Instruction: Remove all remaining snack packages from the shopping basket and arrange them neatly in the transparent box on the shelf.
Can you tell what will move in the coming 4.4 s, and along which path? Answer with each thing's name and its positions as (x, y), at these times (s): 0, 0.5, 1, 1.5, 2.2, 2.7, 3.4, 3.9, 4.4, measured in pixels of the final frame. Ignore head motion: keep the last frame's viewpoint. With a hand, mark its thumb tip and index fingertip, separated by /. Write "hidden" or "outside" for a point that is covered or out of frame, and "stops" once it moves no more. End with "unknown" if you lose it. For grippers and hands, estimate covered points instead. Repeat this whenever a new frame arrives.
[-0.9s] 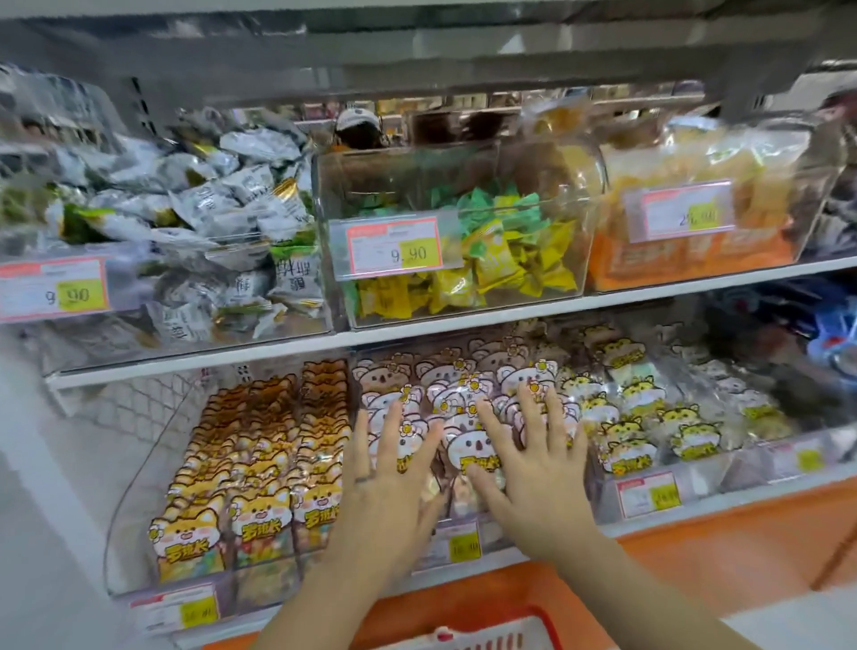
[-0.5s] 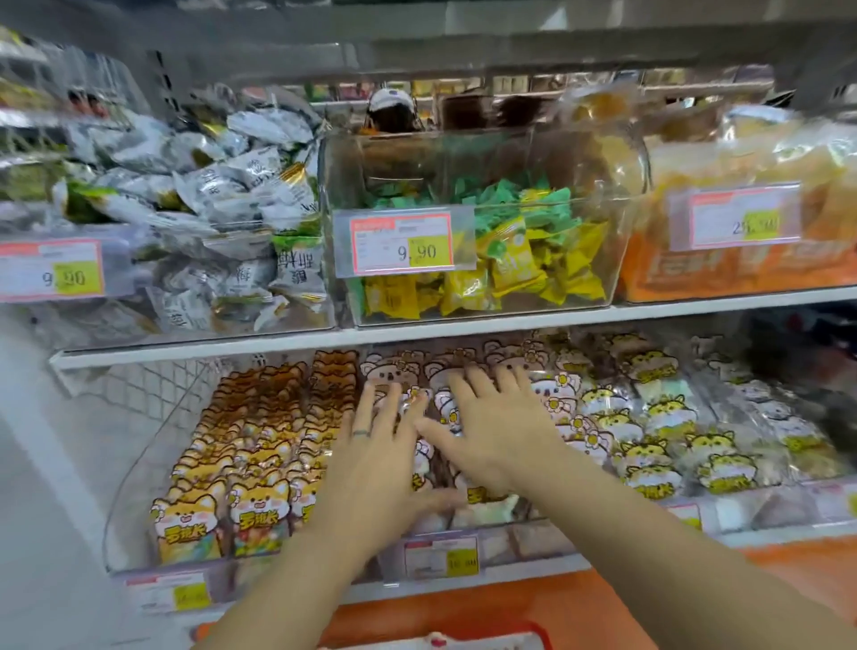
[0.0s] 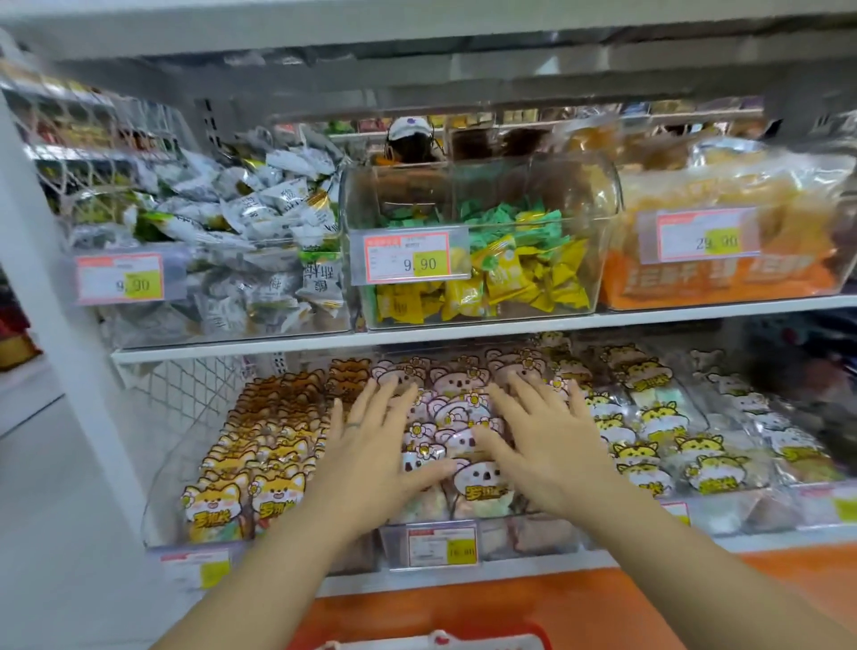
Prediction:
left hand: (456, 468)/(417, 380) (532, 442)/(477, 376) (513, 390)/(512, 370) (505, 387)/(504, 390) (518, 380)/(516, 361) (505, 467)/(479, 418) (430, 487)/(395, 427) (377, 492)/(376, 425) (255, 594)/(288, 523)
right hand: (479, 425)/(486, 381) (538, 404)/(536, 384) (557, 387)/(539, 388) (555, 386)/(552, 385) (553, 382)/(545, 379) (510, 445)/(507, 409) (449, 497)/(446, 428) (436, 485)/(436, 430) (325, 605)/(337, 525)

